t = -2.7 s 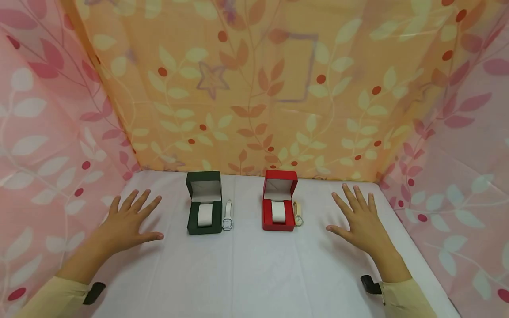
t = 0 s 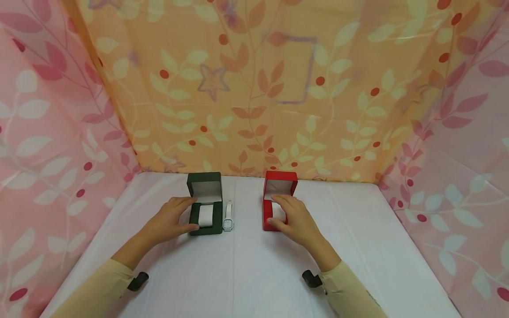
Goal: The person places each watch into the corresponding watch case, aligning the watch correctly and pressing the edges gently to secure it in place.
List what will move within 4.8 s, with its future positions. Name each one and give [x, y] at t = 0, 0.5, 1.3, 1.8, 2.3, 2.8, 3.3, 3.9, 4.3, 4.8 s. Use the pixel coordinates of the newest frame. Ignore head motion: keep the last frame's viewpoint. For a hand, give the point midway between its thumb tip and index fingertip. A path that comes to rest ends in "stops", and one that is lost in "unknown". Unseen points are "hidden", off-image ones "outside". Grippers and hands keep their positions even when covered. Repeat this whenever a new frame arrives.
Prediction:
right hand: [270, 210] [257, 210] [241, 210] [237, 212] [231, 216] [229, 221] [227, 223] [228, 224] [228, 223] [233, 218]

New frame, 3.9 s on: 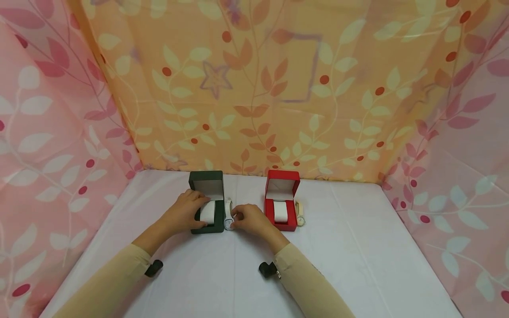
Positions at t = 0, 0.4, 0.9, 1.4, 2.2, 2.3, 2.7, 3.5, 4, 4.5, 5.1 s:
white watch with square face: [228, 223] [229, 223] [233, 218] [246, 215] [270, 224] [272, 224] [277, 227] [272, 230] [266, 234] [263, 237] [262, 234]
white watch cushion: [208, 213] [207, 212] [205, 207] [212, 210] [233, 222] [234, 223] [239, 226] [246, 232] [251, 236] stops
left hand: [207, 214] [206, 213] [204, 209] [211, 212] [233, 225] [235, 226] [236, 227] [244, 235] [249, 239] stops
right hand: [229, 223] [230, 222] [234, 217] [248, 217] [272, 225] [273, 224] [278, 227] [273, 232] [266, 234] stops

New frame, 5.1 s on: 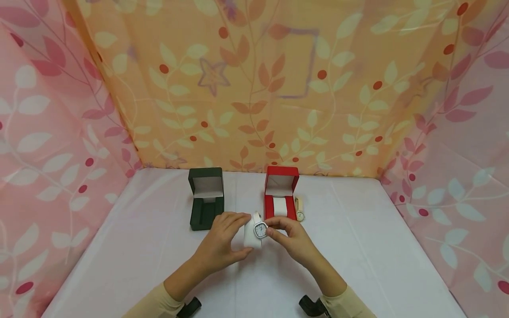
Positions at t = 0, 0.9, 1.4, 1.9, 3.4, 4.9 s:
white watch with square face: [261, 230] [256, 220] [257, 218] [255, 218] [259, 228] [258, 230]

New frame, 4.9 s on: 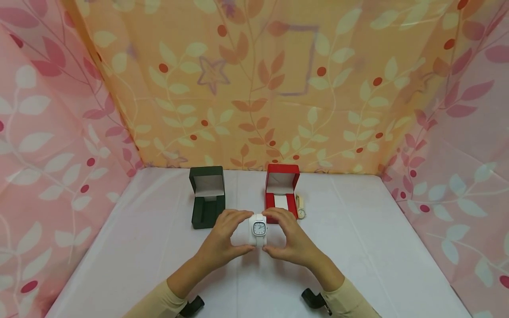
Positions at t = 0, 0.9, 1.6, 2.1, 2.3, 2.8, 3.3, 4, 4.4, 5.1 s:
white watch with square face: [259, 228] [258, 229] [258, 231] [258, 231] [257, 229] [257, 230] [256, 230] [249, 222] [238, 215] [226, 207]
white watch cushion: [257, 230] [256, 230] [257, 231] [257, 230] [255, 229] [255, 230] [255, 229] [249, 222] [238, 216] [226, 207]
left hand: [252, 234] [251, 233] [251, 234] [251, 233] [250, 232] [250, 233] [249, 232] [243, 226] [232, 219] [219, 211]
right hand: [262, 233] [257, 232] [256, 234] [256, 234] [257, 233] [259, 231] [259, 231] [253, 224] [242, 216] [230, 208]

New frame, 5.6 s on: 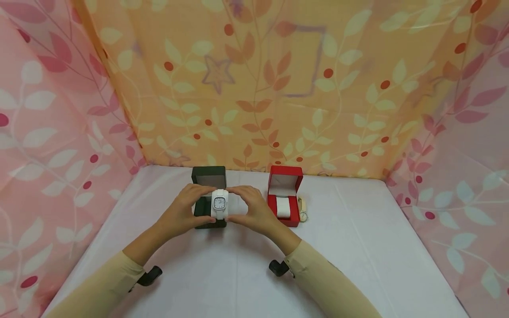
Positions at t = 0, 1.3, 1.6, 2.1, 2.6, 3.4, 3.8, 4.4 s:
white watch with square face: [220, 203] [212, 198] [210, 200] [209, 201] stops
right hand: [223, 205] [215, 199] [214, 201] [213, 202] stops

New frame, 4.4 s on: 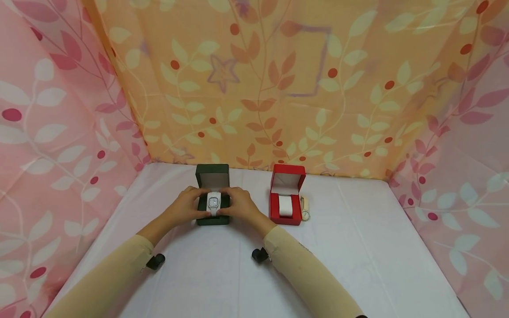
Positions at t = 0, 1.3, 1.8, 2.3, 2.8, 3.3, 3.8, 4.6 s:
left hand: [209, 204] [208, 205] [208, 205] [208, 205] [208, 206] [209, 206] [205, 205] [189, 194]
right hand: [216, 203] [215, 204] [216, 204] [215, 204] [215, 205] [216, 205] [218, 201] [229, 189]

